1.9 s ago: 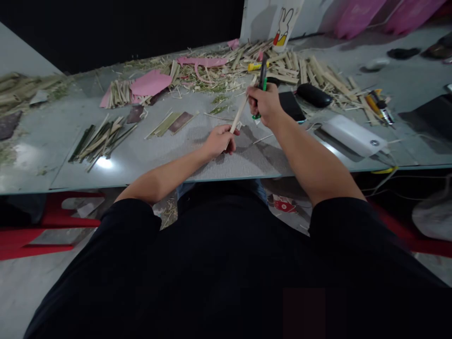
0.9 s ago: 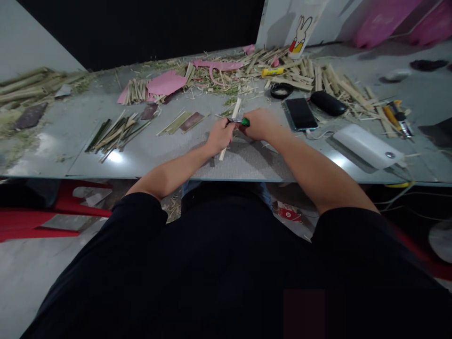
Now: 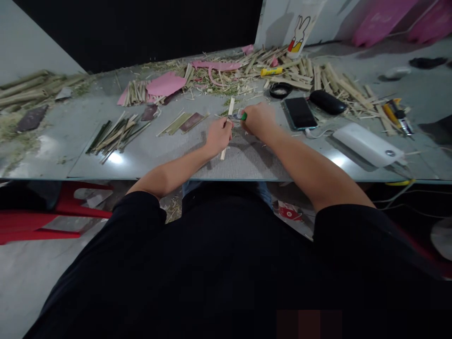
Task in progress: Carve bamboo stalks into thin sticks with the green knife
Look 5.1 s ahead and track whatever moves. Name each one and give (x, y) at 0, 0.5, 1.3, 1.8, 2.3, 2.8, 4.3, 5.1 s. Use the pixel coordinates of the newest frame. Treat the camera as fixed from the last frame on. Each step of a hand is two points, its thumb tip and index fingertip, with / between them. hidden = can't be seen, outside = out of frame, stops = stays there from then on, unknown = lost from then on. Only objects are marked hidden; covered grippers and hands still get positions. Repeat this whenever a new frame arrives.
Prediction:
green utility knife: (244, 117) (251, 110) (254, 112) (246, 121) (251, 116) (254, 113) (252, 113) (252, 103)
pale bamboo strip: (227, 129) (230, 132) (229, 126) (229, 129) (232, 136) (233, 137) (230, 137) (223, 127)
left hand: (228, 123)/(230, 130) (231, 127)/(234, 134) (232, 119)/(237, 126) (233, 122)/(235, 129) (236, 126)/(238, 133) (237, 127)/(239, 135) (236, 125)/(239, 134) (225, 116)/(229, 122)
right hand: (241, 120)/(242, 120) (252, 113)/(253, 115) (247, 114)/(248, 118) (242, 125)/(245, 128) (247, 120)/(250, 120) (249, 115)/(252, 118) (249, 115)/(249, 118) (250, 108)/(245, 112)

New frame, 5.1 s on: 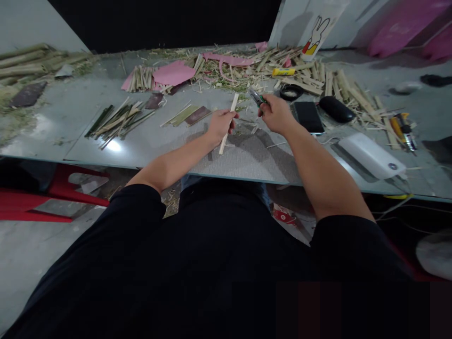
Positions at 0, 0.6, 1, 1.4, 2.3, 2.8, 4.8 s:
green utility knife: (261, 102) (259, 102) (270, 95) (302, 80) (252, 115) (252, 113) hidden
pale bamboo strip: (229, 123) (230, 124) (238, 130) (262, 111) (248, 87) (245, 85) (257, 98)
left hand: (233, 112)/(236, 119) (236, 112)/(240, 120) (244, 124)/(250, 127) (247, 127)/(253, 131) (235, 112)/(238, 119) (234, 112)/(237, 120) (236, 108)/(239, 118)
right hand: (259, 106)/(253, 110) (254, 98)/(253, 111) (250, 92)/(262, 105) (283, 75)/(290, 90) (242, 114)/(249, 124) (240, 110)/(249, 119) unknown

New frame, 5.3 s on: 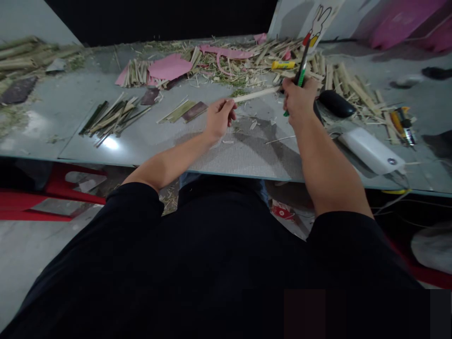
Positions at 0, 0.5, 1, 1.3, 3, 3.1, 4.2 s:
green utility knife: (301, 76) (280, 86) (259, 107) (259, 105) (323, 71) (295, 83) (253, 111)
pale bamboo strip: (257, 94) (234, 93) (227, 116) (231, 120) (238, 132) (237, 129) (229, 126)
left hand: (235, 90)/(233, 109) (225, 92)/(228, 96) (236, 86)/(233, 109) (240, 102)/(237, 114) (249, 121)/(249, 127) (246, 116)/(246, 122) (233, 112)/(236, 119)
right hand: (276, 62)/(283, 89) (256, 87)/(267, 98) (238, 110)/(255, 115) (242, 104)/(252, 113) (302, 61)/(281, 97) (282, 74)/(280, 99) (241, 105)/(250, 119)

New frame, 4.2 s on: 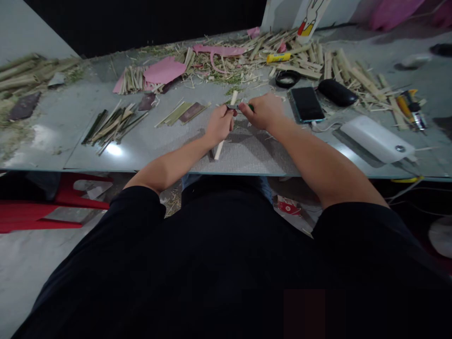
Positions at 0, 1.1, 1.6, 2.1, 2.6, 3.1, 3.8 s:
green utility knife: (249, 107) (287, 74) (255, 102) (252, 103) (252, 98) (284, 76) hidden
pale bamboo strip: (226, 124) (236, 136) (225, 124) (225, 125) (224, 124) (233, 134) hidden
left hand: (230, 110)/(233, 118) (246, 119)/(242, 132) (231, 107)/(236, 117) (232, 110)/(233, 119) (230, 104)/(230, 115) (245, 119)/(245, 130) (232, 105)/(247, 111)
right hand: (237, 102)/(247, 116) (270, 67)/(273, 93) (239, 95)/(255, 113) (235, 97)/(243, 111) (233, 95)/(248, 109) (270, 75)/(278, 95) unknown

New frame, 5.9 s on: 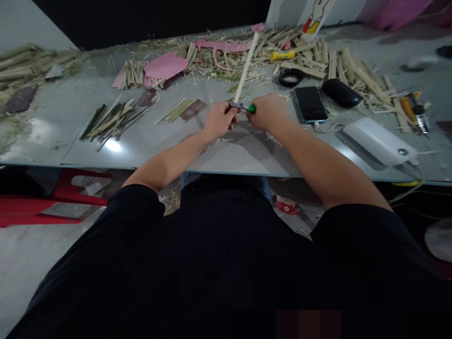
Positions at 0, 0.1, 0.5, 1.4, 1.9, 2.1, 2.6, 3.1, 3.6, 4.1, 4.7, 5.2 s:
green utility knife: (251, 108) (251, 107) (250, 103) (281, 80) (254, 105) (250, 109) (250, 103) (265, 90) (262, 95) (254, 101) (258, 92) (295, 79)
pale bamboo strip: (245, 72) (245, 72) (243, 72) (254, 85) (250, 84) (248, 84) (245, 83) (244, 93) (241, 98) (241, 100) (238, 101) (248, 107)
left hand: (236, 108)/(236, 115) (236, 108)/(236, 115) (235, 104)/(236, 112) (242, 115)/(246, 120) unknown
right hand: (248, 115)/(251, 115) (247, 114)/(250, 114) (248, 107)/(250, 107) (271, 83)/(274, 91) (250, 108)/(255, 106) (245, 112)/(250, 112) (246, 101)/(249, 105) (266, 89)/(267, 92) (256, 92)/(261, 97) (252, 100)/(251, 103) (259, 97)/(260, 93) (294, 82)/(298, 84)

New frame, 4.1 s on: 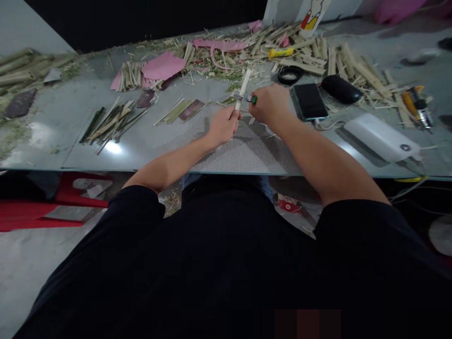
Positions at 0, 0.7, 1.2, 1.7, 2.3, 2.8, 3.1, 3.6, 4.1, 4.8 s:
green utility knife: (253, 100) (257, 91) (294, 77) (274, 79) (289, 66) (265, 91) (254, 102) (257, 97) (282, 79) (296, 74)
pale bamboo strip: (240, 100) (237, 101) (247, 106) (244, 115) (257, 100) (245, 68) (242, 58) (246, 65) (253, 86) (251, 82)
left hand: (235, 109)/(238, 120) (233, 108)/(235, 119) (241, 118)/(243, 128) (243, 115)/(248, 125) (245, 123)/(243, 127) (236, 104)/(238, 112) (234, 101)/(236, 108) (237, 102)/(234, 110) (245, 110)/(240, 119) (246, 112)/(240, 119)
right hand: (251, 99)/(251, 103) (258, 96)/(259, 92) (293, 80)/(298, 81) (250, 73)/(258, 96) (266, 59)/(274, 83) unknown

